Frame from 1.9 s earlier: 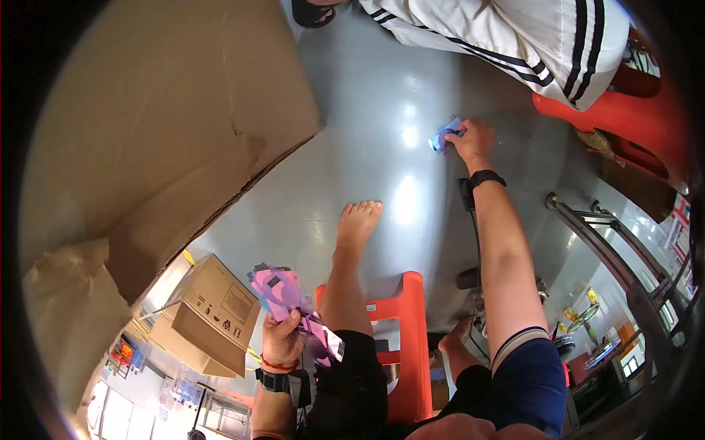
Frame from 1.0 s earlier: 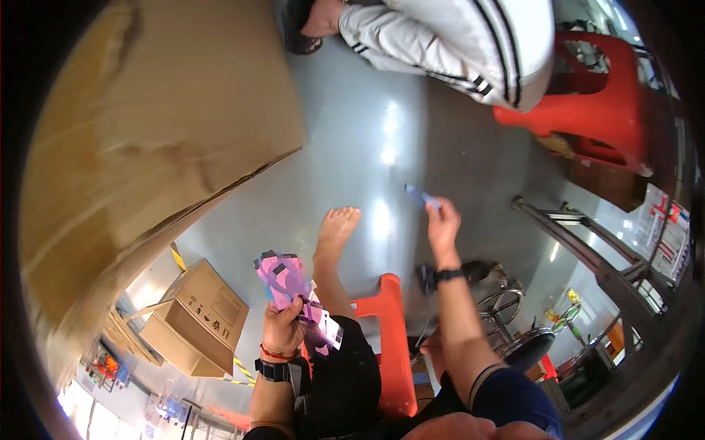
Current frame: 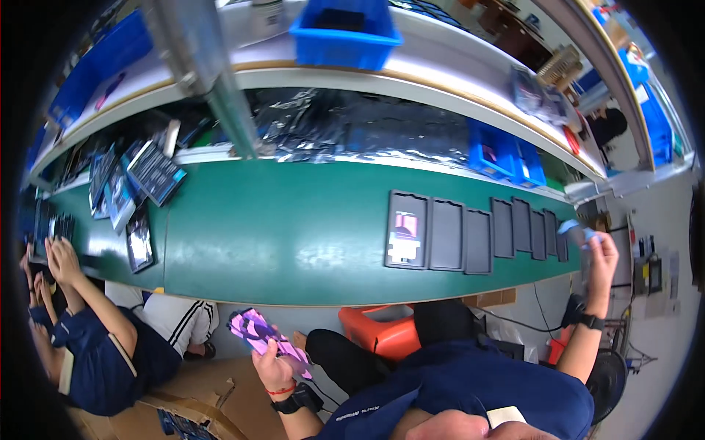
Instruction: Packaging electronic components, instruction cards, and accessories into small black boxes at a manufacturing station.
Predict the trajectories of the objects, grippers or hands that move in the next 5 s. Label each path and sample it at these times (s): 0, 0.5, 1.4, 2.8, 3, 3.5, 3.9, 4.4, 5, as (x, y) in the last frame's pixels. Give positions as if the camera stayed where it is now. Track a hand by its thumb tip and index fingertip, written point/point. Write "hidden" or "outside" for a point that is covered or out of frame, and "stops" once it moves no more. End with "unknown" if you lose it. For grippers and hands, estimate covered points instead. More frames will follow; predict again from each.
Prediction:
bunch of pink and purple films: (264, 337) (326, 302) (378, 333) (450, 230) (460, 223) (456, 209) (481, 218) (508, 233) (507, 226)
blue-backed pink film: (576, 231) (641, 271) (425, 233) (417, 243) stops
pink and purple film: hidden hidden hidden hidden hidden (476, 229) (491, 229) hidden hidden
left hand: (266, 342)/(256, 325) (337, 311)/(331, 286) (394, 338)/(379, 319) (461, 243)/(461, 237) (470, 236)/(467, 229) (470, 223)/(465, 210) (492, 237)/(489, 223) (513, 243)/(512, 235) (515, 233)/(515, 227)
right hand: (590, 242)/(588, 240) (652, 281)/(651, 278) (436, 265)/(441, 254) (493, 225)/(497, 219) (495, 227)/(504, 216) (517, 237)/(517, 234) (519, 221)/(516, 206) (528, 232)/(528, 225) (532, 233)/(536, 227)

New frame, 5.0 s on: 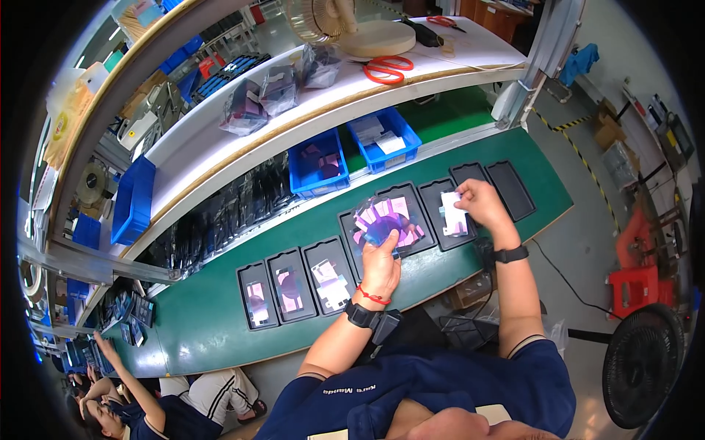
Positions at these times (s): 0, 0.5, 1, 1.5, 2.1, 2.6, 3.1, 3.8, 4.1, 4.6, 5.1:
bunch of pink and purple films: (386, 224) (388, 221) (390, 224) (344, 198) (330, 166) (315, 162) stops
pink and purple film: (453, 213) (364, 259) stops
pink and purple film: hidden (478, 184) (403, 231) stops
pink and purple film: hidden hidden hidden (490, 173) (495, 190) (442, 219) hidden hidden hidden (438, 223) (438, 223)
stack of white cards: (382, 136) (382, 136) (382, 136) (382, 136) (382, 136) (382, 136) (388, 130) (382, 133) (366, 150) (330, 192) (247, 317)
left hand: (395, 230)/(396, 220) (398, 228)/(402, 218) (397, 226)/(404, 221) (347, 207)/(348, 202) (319, 159)/(310, 150) (273, 319)/(255, 290) (260, 335)/(252, 320) (270, 332)/(265, 321) unknown
right hand: (454, 203)/(459, 191) (480, 183)/(485, 181) (429, 209)/(431, 208) (488, 181)/(489, 179) (500, 188)/(510, 174) (456, 202)/(468, 183) (392, 147)/(399, 135) (373, 140)/(379, 132) (351, 126)/(358, 123) (341, 188)/(340, 189) (255, 311)/(251, 310)

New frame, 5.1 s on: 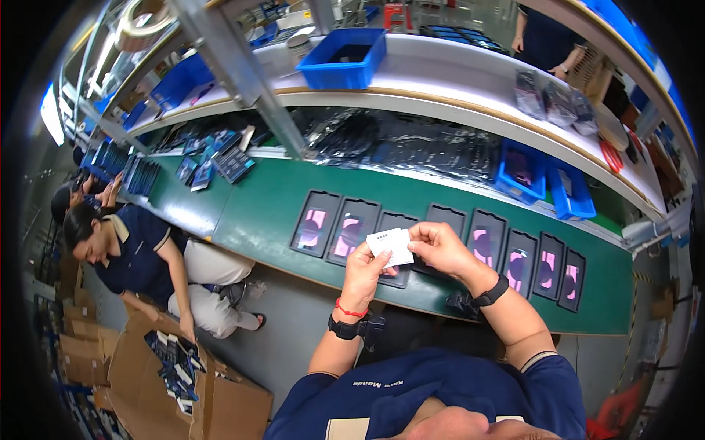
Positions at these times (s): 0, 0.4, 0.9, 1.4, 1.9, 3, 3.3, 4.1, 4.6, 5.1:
stack of white cards: (390, 246) (342, 255) (295, 260) (306, 254) (309, 251) (392, 248) (416, 251) (444, 245) (461, 242) (472, 248)
white instruction card: hidden hidden hidden (323, 249) (352, 242) (346, 245) stops
white instruction card: hidden hidden hidden hidden hidden hidden hidden (457, 246) (489, 253) (483, 251)
left hand: (391, 251)/(392, 240) (347, 261)/(346, 247) (299, 264)/(291, 254) (310, 258)/(310, 247) (311, 256)/(310, 246) (394, 256)/(393, 238) (414, 256)/(415, 242) (439, 251)/(439, 237) (456, 251)/(457, 238) (464, 254)/(467, 244)
right hand: (408, 246)/(402, 243) (361, 250)/(366, 246) (327, 212)/(328, 213) (332, 245)/(326, 241) (361, 236)/(363, 230) (410, 250)/(408, 235) (431, 253)/(436, 244) (456, 251)/(455, 242) (483, 256)/(492, 255) (522, 260)/(524, 267)

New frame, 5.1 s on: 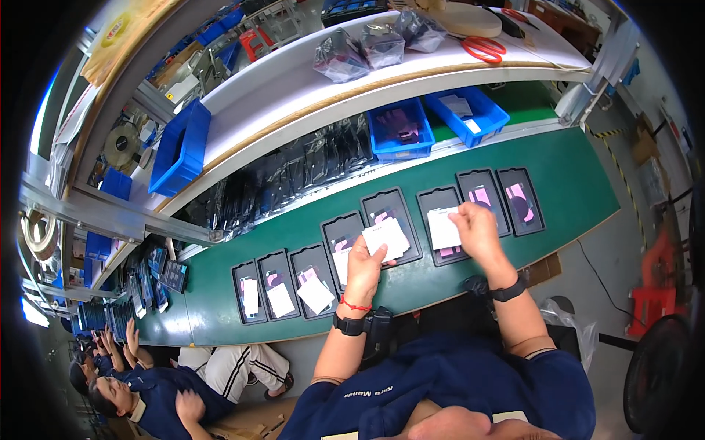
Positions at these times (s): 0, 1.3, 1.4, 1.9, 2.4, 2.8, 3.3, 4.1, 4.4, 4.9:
stack of white cards: (383, 240) (443, 225) (438, 232) (445, 229) (417, 200) (439, 120) (470, 116) stops
white instruction card: (444, 228) (435, 241) stops
white instruction card: hidden (463, 223) (483, 210) (476, 218) stops
white instruction card: hidden hidden hidden hidden (534, 193) (527, 205) (496, 220) stops
shiny bagged component: hidden hidden hidden hidden hidden hidden hidden (225, 198) (207, 240) (235, 283)
left hand: (386, 246)/(384, 233) (439, 232)/(443, 225) (434, 238)/(438, 230) (439, 237)/(438, 221) (416, 206)/(416, 192) (430, 123)/(419, 103) (444, 174)/(440, 156) (226, 221)/(223, 201) (209, 269)/(205, 255) (253, 303)/(243, 293)
right hand: (449, 216)/(456, 221) (469, 202)/(472, 204) (483, 193)/(487, 196) (457, 228)/(453, 215) (529, 194)/(530, 192) (523, 204)/(527, 200) (513, 216)/(515, 196) (299, 229)/(298, 217) (234, 219)/(228, 204) (229, 214)/(230, 209)

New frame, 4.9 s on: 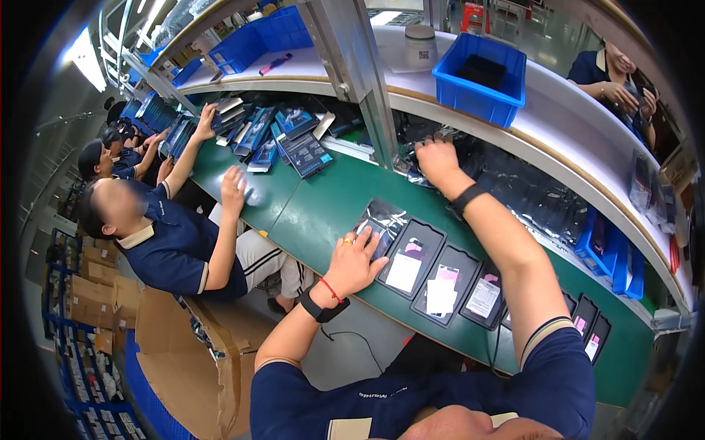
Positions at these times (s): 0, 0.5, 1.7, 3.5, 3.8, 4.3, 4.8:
shiny bagged component: (378, 225) (378, 244) hidden hidden hidden hidden hidden
shiny bagged component: (424, 157) (410, 257) stops
shiny bagged component: hidden (419, 170) (456, 276) stops
shiny bagged component: hidden hidden hidden hidden (424, 150) (450, 155) (592, 329)
shiny bagged component: hidden hidden hidden hidden (503, 184) (562, 250) (599, 338)
left hand: (381, 260)/(376, 240) (408, 196)/(417, 174) (456, 335)/(454, 291) (507, 288)/(518, 275) (413, 167)/(421, 145) (437, 173)/(439, 166) (566, 342)/(571, 324)
right hand: (421, 159)/(423, 155) (420, 278)/(416, 263) (461, 324)/(487, 290) (536, 281)/(538, 269) (488, 212)/(479, 183) (565, 281)/(563, 265) (571, 358)/(590, 343)

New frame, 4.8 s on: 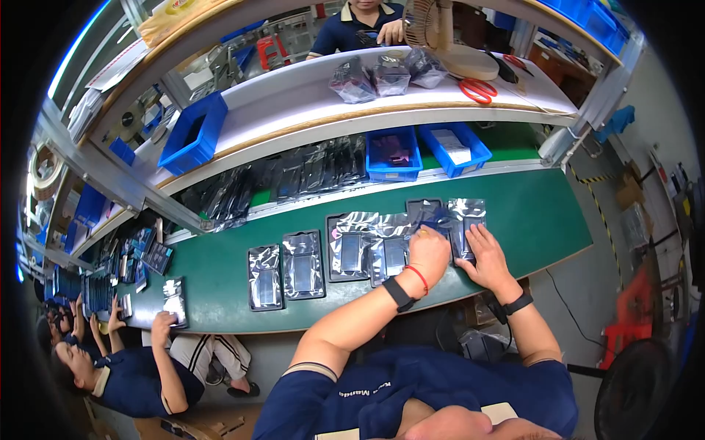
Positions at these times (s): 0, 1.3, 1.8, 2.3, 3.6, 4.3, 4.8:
shiny bagged component: (303, 264) (164, 299) hidden hidden (160, 309) stops
shiny bagged component: (352, 244) (183, 284) hidden hidden (177, 294) stops
shiny bagged component: (391, 253) (203, 286) hidden hidden (196, 291) stops
shiny bagged component: (432, 223) (223, 262) hidden hidden (214, 268) stops
shiny bagged component: (467, 223) (253, 259) hidden hidden (244, 263) stops
black plastic tray: (303, 266) (164, 299) hidden hidden (160, 309) stops
black plastic tray: (350, 249) (183, 284) hidden hidden (177, 294) stops
black plastic tray: (391, 257) (203, 286) hidden hidden (196, 291) stops
black plastic tray: (425, 218) (221, 262) hidden hidden (214, 268) stops
black plastic tray: (467, 231) (252, 261) hidden hidden (244, 263) stops
tall stack of black trays: hidden hidden (520, 392) (508, 381) (511, 360) (535, 208) (547, 193)
left hand: (438, 252)/(429, 235) (174, 292)/(157, 285) (323, 285)/(338, 267) (470, 370)/(479, 362) (501, 382)/(511, 339) (525, 224)/(509, 219) (497, 218)/(496, 215)
right hand: (464, 260)/(471, 234) (276, 295)/(274, 269) (488, 365)/(491, 364) (504, 391)/(507, 402) (530, 380)/(523, 381) (558, 210)/(577, 201) (538, 190)/(555, 179)

